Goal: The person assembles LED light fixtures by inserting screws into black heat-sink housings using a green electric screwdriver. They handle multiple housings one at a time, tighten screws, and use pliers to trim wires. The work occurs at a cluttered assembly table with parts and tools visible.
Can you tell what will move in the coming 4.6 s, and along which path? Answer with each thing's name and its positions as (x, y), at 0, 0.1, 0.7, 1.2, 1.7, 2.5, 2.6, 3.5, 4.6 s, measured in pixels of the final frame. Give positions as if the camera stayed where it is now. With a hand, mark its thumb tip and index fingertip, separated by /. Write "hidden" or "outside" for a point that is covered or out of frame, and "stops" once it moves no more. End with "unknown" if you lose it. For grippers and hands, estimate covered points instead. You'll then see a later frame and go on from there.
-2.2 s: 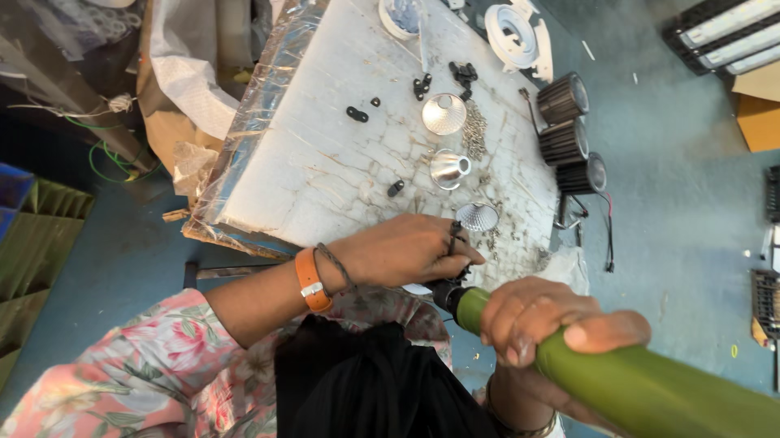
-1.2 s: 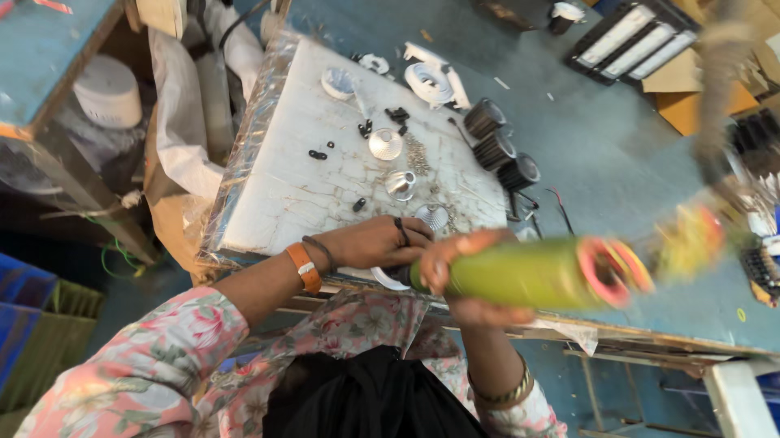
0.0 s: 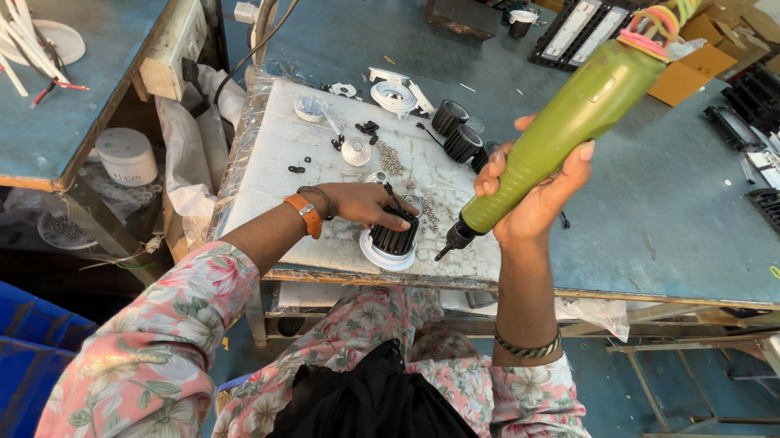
green electric screwdriver: (561, 131) (561, 133) (562, 141) (561, 145) (513, 175) (502, 196) (500, 204) (494, 221) (493, 220)
short metal screwdriver bit: (442, 253) (444, 254) (450, 257) (460, 258) hidden hidden hidden hidden hidden
left hand: (406, 228)/(415, 214) (406, 225)/(409, 217) (404, 221)/(395, 226) (399, 244)/(415, 214) (374, 244)/(406, 228) (384, 248)/(403, 231) stops
right hand: (600, 149)/(520, 129) (598, 149)/(521, 127) (597, 156)/(520, 134) (597, 161)/(522, 135) (538, 200)/(482, 153) (511, 221)/(463, 182) (517, 233)/(462, 188) (519, 254)/(456, 203) (522, 263)/(453, 204)

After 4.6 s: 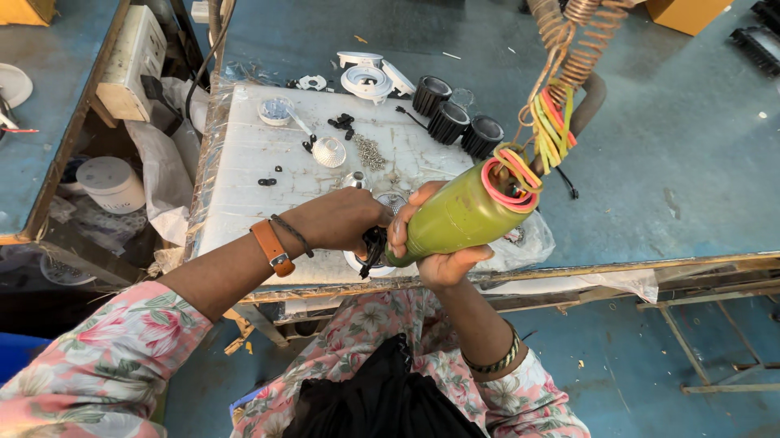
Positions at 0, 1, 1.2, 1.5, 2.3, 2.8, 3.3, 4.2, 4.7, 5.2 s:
green electric screwdriver: (461, 217) (455, 172) (461, 167) (475, 164) (557, 133) (541, 148) (506, 176) (512, 184) (506, 185) (501, 212)
black finned heat-sink housing with wire: (374, 245) (374, 240) (375, 240) (377, 241) (364, 248) (368, 248) (370, 249) (385, 246) stops
white plastic trim ring: (370, 258) (373, 257) (374, 257) (374, 256) (360, 261) (371, 262) (370, 264) (377, 256) (385, 250) (385, 250)
left hand: (363, 253)/(384, 233) (364, 251)/(386, 222) (360, 251)/(384, 220) (364, 259)/(395, 217) (286, 167)/(303, 141) (366, 278)/(391, 216) (366, 279)/(386, 225) (374, 261)/(374, 223) (381, 308)/(390, 293) (381, 300)/(395, 272)
right hand: (493, 264)/(419, 201) (490, 208)/(415, 166) (496, 209)/(417, 165) (510, 201)/(429, 157) (583, 164)/(496, 137) (562, 188)/(475, 154) (530, 209)/(451, 171) (540, 218)/(461, 180) (534, 212)/(460, 176) (528, 252)/(456, 193)

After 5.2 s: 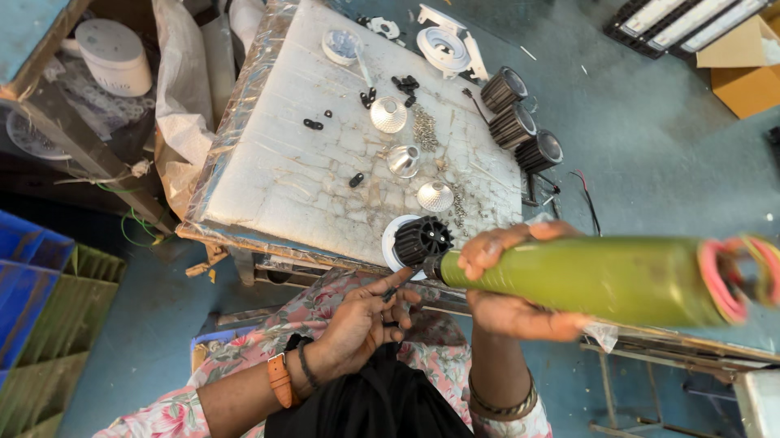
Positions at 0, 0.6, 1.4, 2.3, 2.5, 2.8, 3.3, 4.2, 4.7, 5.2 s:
green electric screwdriver: (591, 277) (593, 290) (574, 319) (596, 294) (595, 296) (587, 299) (564, 298) (635, 258) (751, 147) (704, 143)
black finned heat-sink housing with wire: (422, 242) (422, 242) (422, 242) (422, 242) (422, 242) (422, 242) (422, 242) (422, 242) (408, 250) (405, 243)
white plastic trim ring: (409, 248) (409, 248) (409, 248) (409, 248) (409, 248) (409, 248) (409, 248) (409, 248) (401, 259) (391, 249)
short metal screwdriver bit: hidden hidden hidden hidden hidden hidden hidden (438, 270) (498, 261) (528, 258)
left hand: (388, 298)/(409, 273) (394, 302)/(413, 273) (397, 302)/(412, 275) (403, 318)/(416, 273) (405, 320)/(417, 274) (409, 318)/(411, 274) (408, 312)/(408, 273) (397, 280)/(406, 262) (384, 257)/(439, 239) (399, 274)/(431, 214)
right hand: (606, 331)/(545, 237) (619, 348)/(551, 242) (581, 380)/(535, 265) (604, 355)/(555, 248) (607, 348)/(547, 251) (599, 353)/(549, 250) (573, 349)/(543, 247) (647, 306)/(580, 214) outside/(673, 132) (727, 200)/(643, 118)

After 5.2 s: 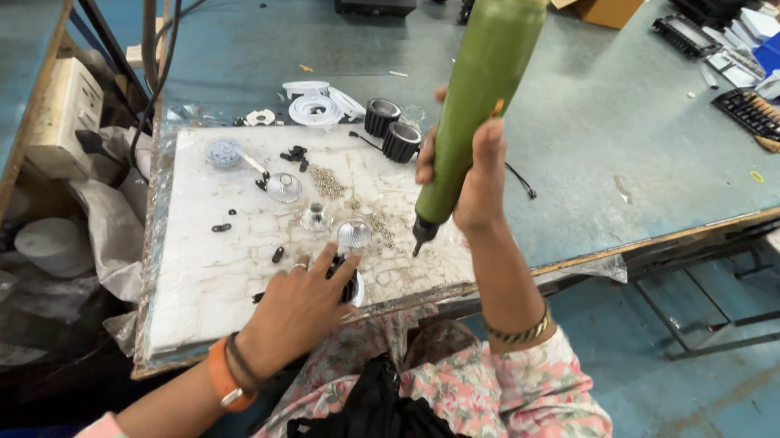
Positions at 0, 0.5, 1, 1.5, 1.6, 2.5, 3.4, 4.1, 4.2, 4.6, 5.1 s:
green electric screwdriver: (478, 97) (465, 200) (311, 67) (299, 88) (292, 100) (288, 47) (349, 13) (365, 19) (377, 18) (436, 72) (457, 99)
black finned heat-sink housing with wire: (345, 282) (321, 291) (321, 291) (321, 291) (321, 291) (321, 291) (321, 291) (321, 291) (321, 291) (321, 291) (330, 272)
white plastic trim ring: (352, 291) (318, 302) (318, 302) (318, 302) (318, 302) (318, 302) (318, 302) (318, 302) (318, 302) (318, 302) (337, 289)
short metal screwdriver bit: (417, 248) (461, 247) hidden hidden hidden (511, 210) (518, 217) stops
long thin screwdriver bit: hidden hidden hidden (509, 183) (509, 183) (509, 183) (422, 251) (434, 251) (433, 253) (408, 247) (370, 239)
left hand: (351, 311)/(356, 247) (436, 160)/(410, 143) (369, 254)/(338, 231) (361, 275)/(340, 236) (350, 279)/(327, 238) (361, 242)/(335, 200) (394, 227)/(376, 190) (414, 225)/(394, 192) (406, 228)/(392, 192) (448, 251)/(442, 245) (339, 296)/(330, 244)
right hand: (502, 134)/(442, 98) (545, 198)/(456, 182) (364, 295)/(345, 304) (367, 307)/(349, 320) (367, 307)/(351, 321) (505, 210)/(515, 199) (407, 269)/(398, 270) (411, 259)/(398, 263) (419, 233)/(401, 236) (537, 17)/outside (507, 107)/(447, 79)

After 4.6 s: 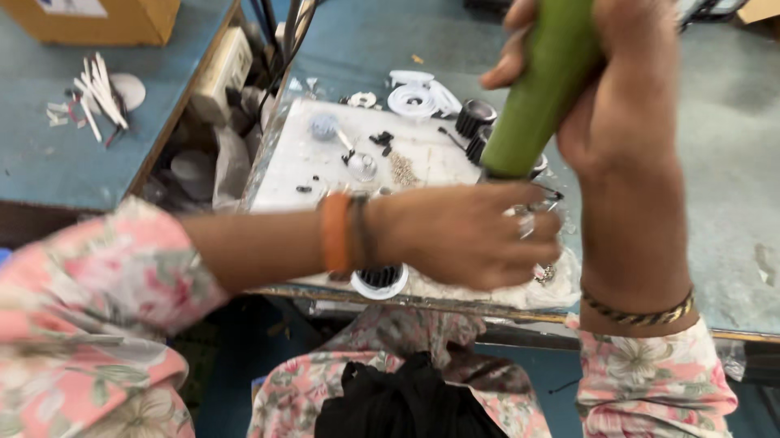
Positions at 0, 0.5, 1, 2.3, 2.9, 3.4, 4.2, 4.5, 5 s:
green electric screwdriver: (548, 73) (566, 106) (559, 181) (529, 179) (518, 172) (515, 171) (502, 157) (545, 130) (556, 41)
black finned heat-sink housing with wire: (380, 274) (392, 252) (394, 246) (396, 248) (393, 246) (392, 243) (393, 244) (391, 245) (403, 236)
white plastic trim ring: (380, 282) (394, 270) (393, 259) (392, 263) (391, 262) (391, 261) (391, 261) (389, 262) (396, 259)
long thin screwdriver bit: (466, 247) (430, 228) (389, 218) (362, 222) (353, 225) (351, 225) (375, 225) (384, 225) (452, 176)
left hand: (511, 265)/(505, 257) (394, 277)/(400, 226) (388, 269)/(428, 237) (387, 272)/(427, 245) (388, 270)/(427, 245) (388, 269)/(427, 246) (388, 266)/(422, 242) (393, 270)/(423, 242) (411, 259)/(416, 222)
right hand: (692, 24)/outside (623, 124)/(561, 83) (587, 216)/(520, 148) (550, 217)/(476, 155) (549, 215)/(460, 169) (549, 213)/(457, 172) (529, 185)/(448, 151) (582, 155)/(489, 118) (609, 44)/(527, 18)

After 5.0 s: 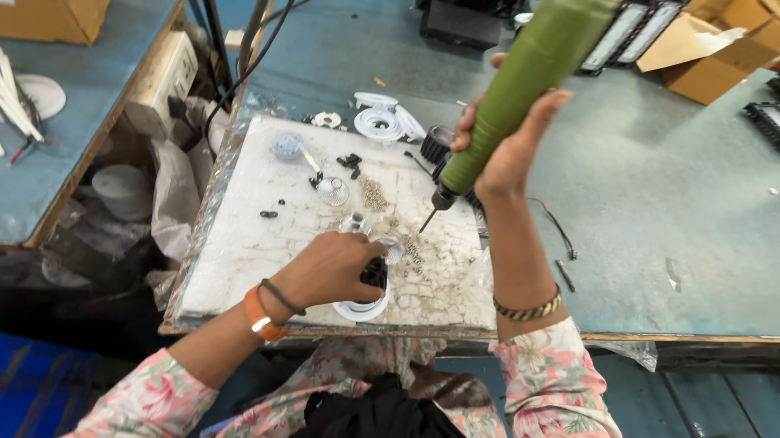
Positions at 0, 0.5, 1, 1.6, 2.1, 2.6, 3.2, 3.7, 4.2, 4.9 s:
green electric screwdriver: (518, 91) (502, 71) (505, 42) (542, 62) (553, 61) (556, 57) outside (450, 57) (462, 47) (473, 57)
black finned heat-sink housing with wire: (372, 274) (358, 240) (404, 225) (422, 213) (412, 217) (412, 217) (412, 217) hidden hidden hidden
long thin screwdriver bit: (428, 220) (423, 205) (431, 184) (463, 191) hidden hidden (471, 175) (418, 258) (427, 259) (424, 261)
left hand: (378, 294)/(381, 255) (381, 211)/(359, 219) (400, 192)/(410, 216) (428, 189)/(421, 193) (448, 211)/(445, 205) (474, 214)/(498, 218) (485, 174)/(482, 89) (433, 244)/(420, 220) (440, 257)/(428, 218) (417, 242)/(415, 225)
right hand: (567, 102)/(489, 66) (534, 69)/(482, 42) (532, 41)/(489, 49) (568, 65)/(517, 71) (580, 64)/(532, 64) (607, 59)/(534, 39) (476, 187)/(448, 189) (418, 269)/(403, 275) (425, 269)/(411, 280) (423, 273)/(407, 281)

